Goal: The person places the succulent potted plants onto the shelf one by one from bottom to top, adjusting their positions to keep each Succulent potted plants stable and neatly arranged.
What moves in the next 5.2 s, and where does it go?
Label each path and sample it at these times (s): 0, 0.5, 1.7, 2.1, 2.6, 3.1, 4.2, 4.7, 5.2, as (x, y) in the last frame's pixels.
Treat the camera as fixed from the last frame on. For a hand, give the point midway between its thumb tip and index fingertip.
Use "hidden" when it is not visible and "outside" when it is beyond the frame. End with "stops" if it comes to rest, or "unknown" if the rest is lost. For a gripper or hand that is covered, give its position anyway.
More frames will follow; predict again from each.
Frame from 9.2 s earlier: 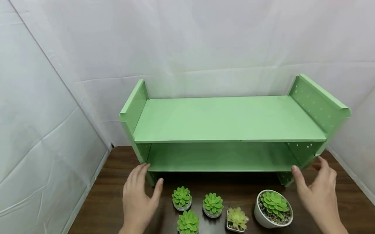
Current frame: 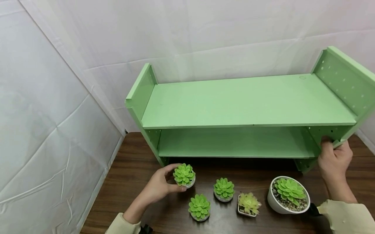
small green succulent in round white pot: (185, 175) (185, 174) (186, 168) (186, 165) (187, 160) (185, 155) (186, 148) (186, 146) (186, 145)
left hand: (188, 174) (188, 171) (189, 166) (189, 164) (189, 159) (187, 154) (187, 148) (186, 146) (187, 145)

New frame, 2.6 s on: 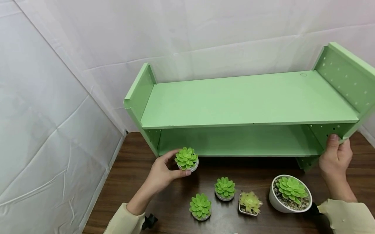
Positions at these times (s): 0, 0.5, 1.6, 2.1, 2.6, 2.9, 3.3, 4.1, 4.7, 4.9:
small green succulent in round white pot: (187, 160) (186, 154) (186, 148) (186, 146) (186, 144) (186, 144) stops
left hand: (189, 159) (188, 154) (187, 148) (187, 145) (187, 144) (187, 143) stops

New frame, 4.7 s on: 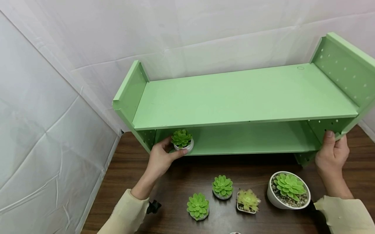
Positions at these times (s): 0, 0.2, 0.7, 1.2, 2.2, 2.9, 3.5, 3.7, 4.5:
left hand: (183, 141) (183, 141) (184, 140) (181, 140) (179, 146) (179, 152) (178, 157) (178, 159) (186, 171)

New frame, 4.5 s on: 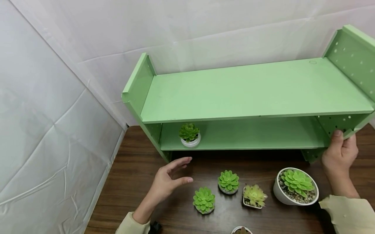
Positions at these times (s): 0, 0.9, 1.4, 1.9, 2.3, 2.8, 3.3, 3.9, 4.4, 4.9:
left hand: (193, 166) (198, 180) (197, 186) (199, 190) (202, 192) (205, 194) stops

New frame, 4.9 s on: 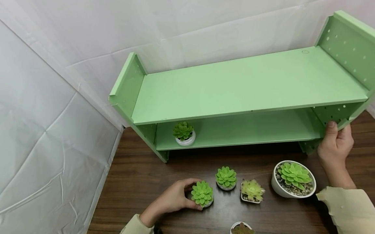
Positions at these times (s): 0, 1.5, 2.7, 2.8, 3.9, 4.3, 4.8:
small green succulent in round white pot: (203, 194) (203, 180) (205, 170) (205, 169) (204, 163) (205, 160) (206, 157)
left hand: (205, 192) (206, 179) (207, 169) (207, 168) (206, 162) (206, 160) (209, 157)

